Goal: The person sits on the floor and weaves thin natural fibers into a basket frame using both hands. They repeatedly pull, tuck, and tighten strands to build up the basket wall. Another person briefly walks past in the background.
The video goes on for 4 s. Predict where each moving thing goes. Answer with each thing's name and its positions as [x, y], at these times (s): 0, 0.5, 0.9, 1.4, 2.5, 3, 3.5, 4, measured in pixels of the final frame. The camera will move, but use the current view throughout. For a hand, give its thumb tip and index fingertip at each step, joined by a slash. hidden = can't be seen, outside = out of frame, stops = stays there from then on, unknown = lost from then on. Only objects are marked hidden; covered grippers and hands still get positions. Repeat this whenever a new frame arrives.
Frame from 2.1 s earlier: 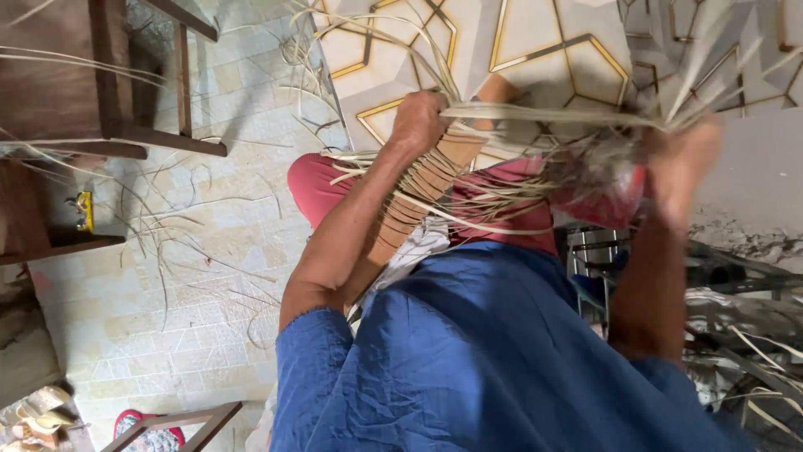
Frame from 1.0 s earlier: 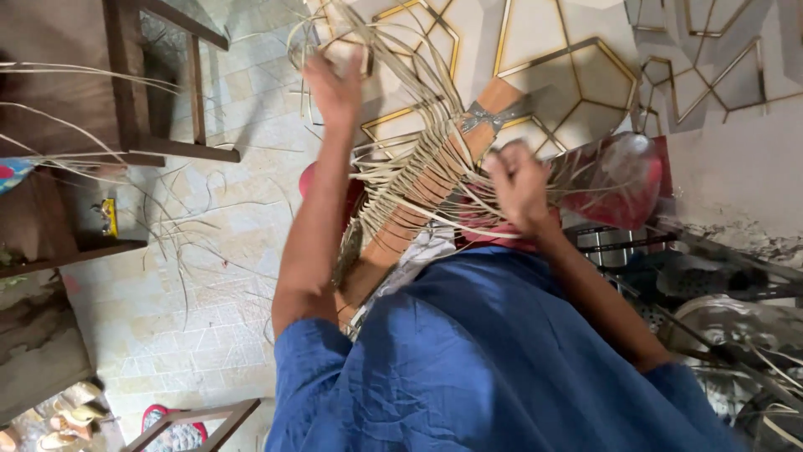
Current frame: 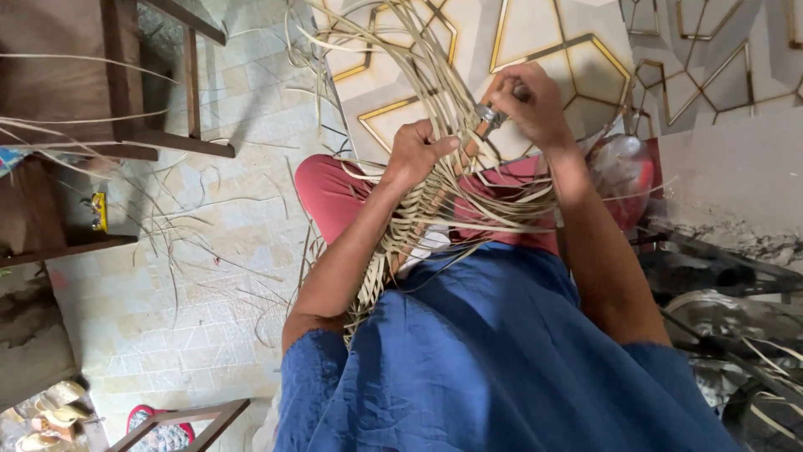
left hand: [460, 140]/[431, 150] [467, 134]/[432, 136] [448, 130]/[443, 112] [455, 135]/[451, 119] [459, 139]/[462, 122] [461, 134]/[464, 115] [468, 125]/[469, 112] [463, 119]/[464, 109]
right hand: [494, 94]/[494, 101] [485, 98]/[497, 88] [469, 87]/[480, 80] [467, 103]/[482, 118] [477, 110]/[480, 109] [473, 107]/[465, 95] [478, 97]/[472, 106] [493, 79]/[519, 99]

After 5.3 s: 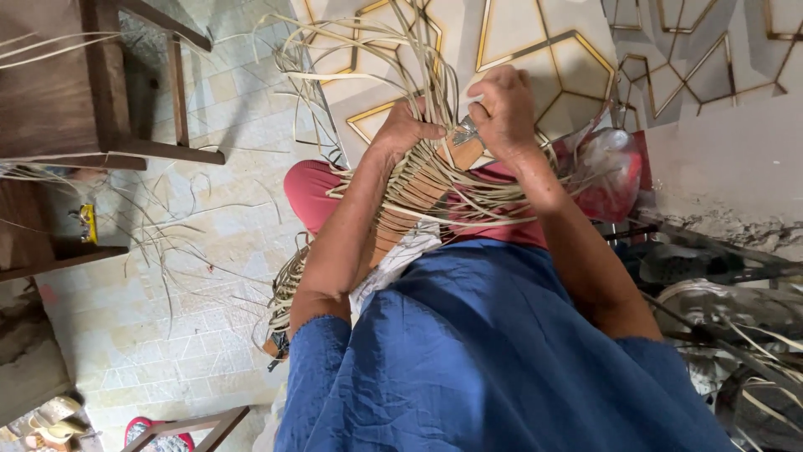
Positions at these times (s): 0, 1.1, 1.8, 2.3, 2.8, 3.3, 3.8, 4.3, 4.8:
wooden slat frame with woven fiber strands: [406, 206] [405, 207] [404, 208] [405, 207] [405, 207] [410, 208] [404, 213] [401, 215] [392, 222]
left hand: [449, 134]/[447, 109] [440, 121]/[443, 125] [440, 112]/[444, 112] [449, 125]/[437, 142] [452, 151]/[448, 165] [453, 169]/[458, 174] [454, 217]/[456, 225] [440, 140]/[423, 154] [122, 230]/[162, 207]
right hand: [465, 105]/[471, 93] [447, 129]/[448, 127] [454, 127]/[454, 126] [451, 110]/[446, 74] [480, 86]/[479, 52] [498, 70]/[493, 64] [474, 103]/[449, 82] [423, 112]/[416, 112] [385, 186]/[366, 176]

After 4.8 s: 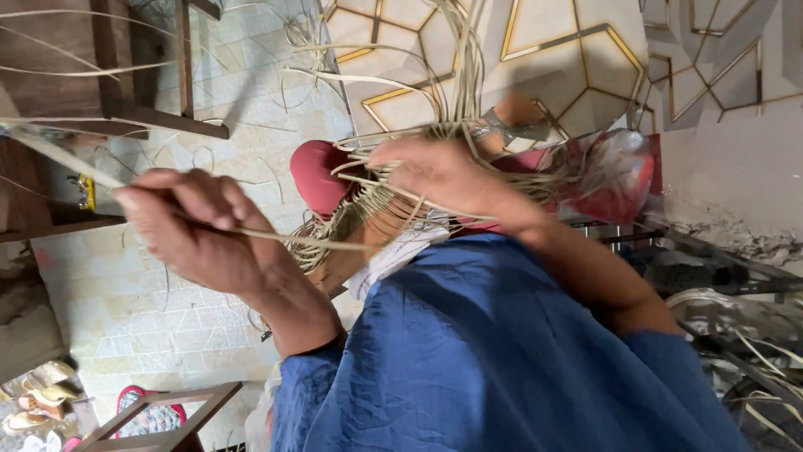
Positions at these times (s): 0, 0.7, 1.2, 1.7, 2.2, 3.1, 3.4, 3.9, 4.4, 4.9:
left hand: [127, 200]/[169, 179] [404, 145]/[410, 137] [401, 128]/[391, 134] [299, 111]/[310, 121] [352, 147]/[352, 158] [386, 116]/[389, 121] [318, 107]/[328, 112] [415, 162]/[421, 168] [434, 170]/[434, 167] [250, 108]/[261, 106]
right hand: [397, 173]/[378, 161] [413, 147]/[410, 149] [412, 133]/[410, 144] [432, 146]/[443, 157] [437, 137]/[427, 146] [446, 171]/[452, 182] [466, 187]/[470, 204] [467, 173]/[465, 183] [458, 174]/[461, 188] [467, 217]/[468, 231]

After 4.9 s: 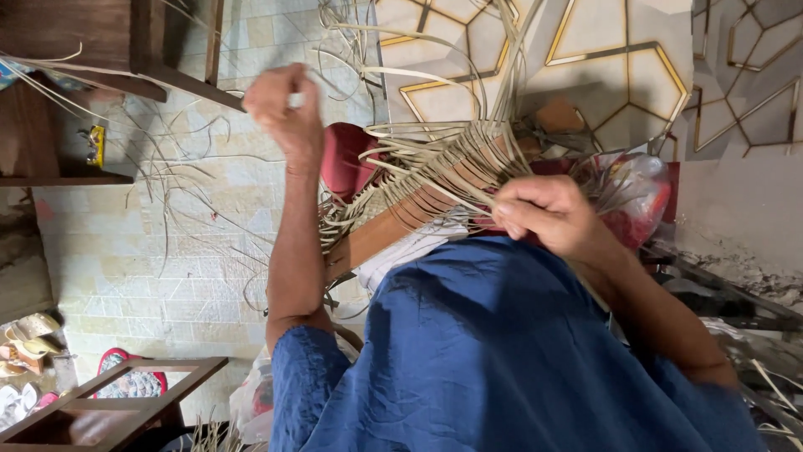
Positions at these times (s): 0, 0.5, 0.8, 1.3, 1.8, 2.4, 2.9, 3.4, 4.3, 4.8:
wooden slat frame with woven fiber strands: [422, 203] [445, 194] [445, 194] [445, 188] [446, 189] [448, 188] [447, 191] [439, 194] stops
left hand: [292, 74]/[304, 74] [443, 156]/[437, 145] [127, 108]/[97, 125] [487, 110]/[475, 101] [495, 127]/[485, 106] [474, 125]/[476, 130] [485, 131]/[482, 130] [475, 130]/[475, 128] [468, 122]/[472, 129] [475, 121]/[471, 125]
right hand: [506, 210]/[504, 224] [443, 159]/[425, 153] [547, 80]/[532, 72] [541, 108]/[531, 85] [533, 111]/[536, 74] [512, 115]/[526, 82] [507, 117]/[517, 102] [512, 101]/[543, 66] [484, 115]/[484, 115] [489, 100]/[488, 110]

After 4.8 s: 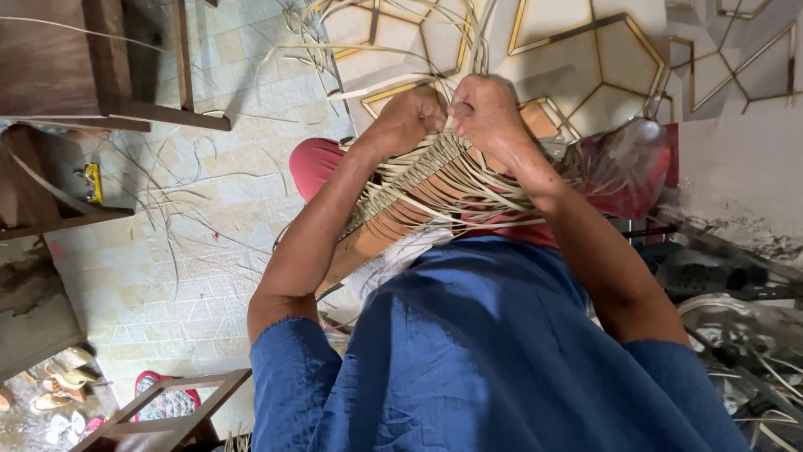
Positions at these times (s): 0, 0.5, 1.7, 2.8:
left hand: [442, 126]/[437, 132] [439, 131]/[447, 131] [458, 133]/[458, 133] [455, 130]/[447, 135]
right hand: [451, 105]/[451, 116] [444, 142]/[446, 132] [463, 160]/[459, 156] [459, 129]/[463, 124]

